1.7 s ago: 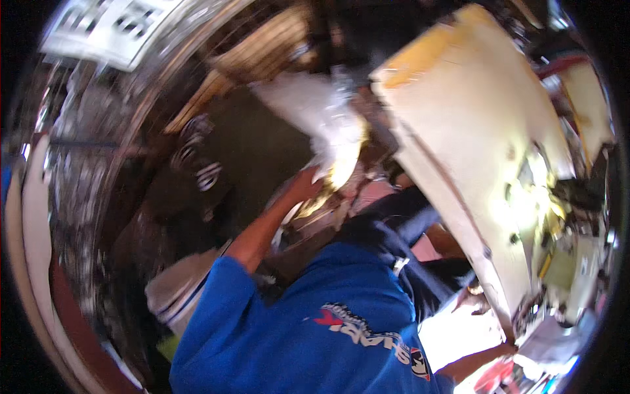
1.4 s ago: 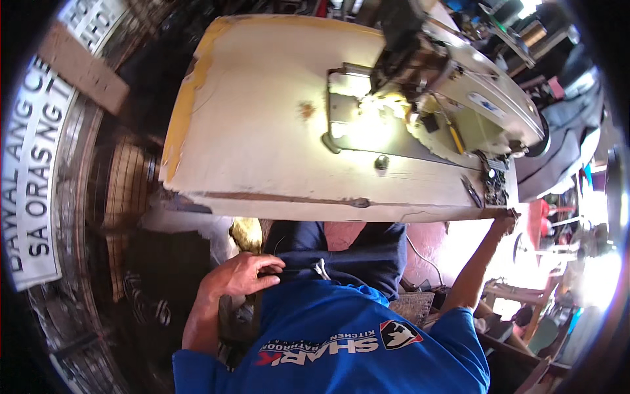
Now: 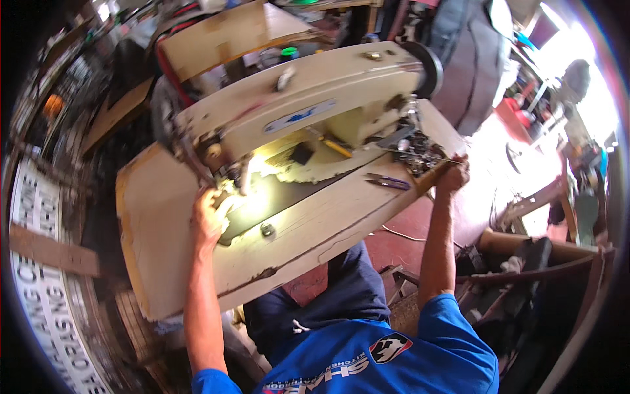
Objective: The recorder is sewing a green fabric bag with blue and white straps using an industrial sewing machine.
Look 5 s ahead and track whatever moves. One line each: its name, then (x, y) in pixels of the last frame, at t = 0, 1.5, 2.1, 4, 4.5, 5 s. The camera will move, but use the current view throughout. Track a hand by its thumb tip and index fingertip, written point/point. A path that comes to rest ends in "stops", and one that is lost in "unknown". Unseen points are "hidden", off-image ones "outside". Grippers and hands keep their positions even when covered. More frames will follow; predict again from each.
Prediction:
right hand: (466, 158)/(463, 154) (462, 151)/(452, 157) stops

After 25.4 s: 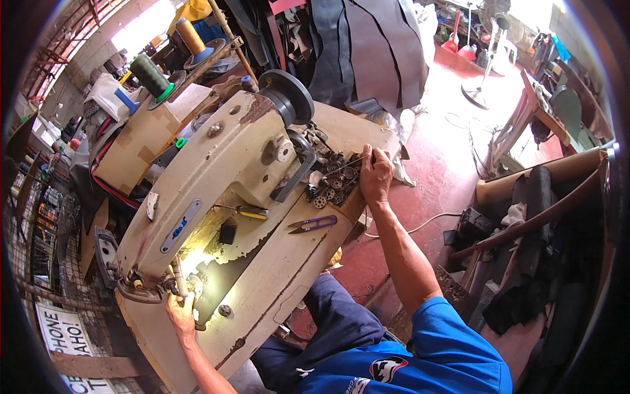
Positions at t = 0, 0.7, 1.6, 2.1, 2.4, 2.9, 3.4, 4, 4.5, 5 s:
purple thread snips: (314, 224) (314, 224) (314, 224) (314, 224) (314, 224) (314, 224) (314, 224) (314, 224) (314, 224) (272, 244)
left hand: (192, 293)/(186, 300) (193, 293)/(188, 297) (189, 297)/(186, 296) (346, 155)/(346, 140) (332, 137)/(331, 137) (342, 130)/(340, 129) (347, 126)/(343, 121) (340, 182)/(336, 183) (206, 327)/(206, 324) (200, 327)/(199, 324)
right hand: (368, 147)/(370, 159) (368, 147)/(369, 160) (369, 148)/(371, 161) (371, 150)/(372, 161) (371, 150)/(372, 162) (369, 150)/(369, 157) (372, 146)/(370, 152) (379, 146)/(379, 145) (297, 226)/(291, 210) (286, 232)/(272, 230)

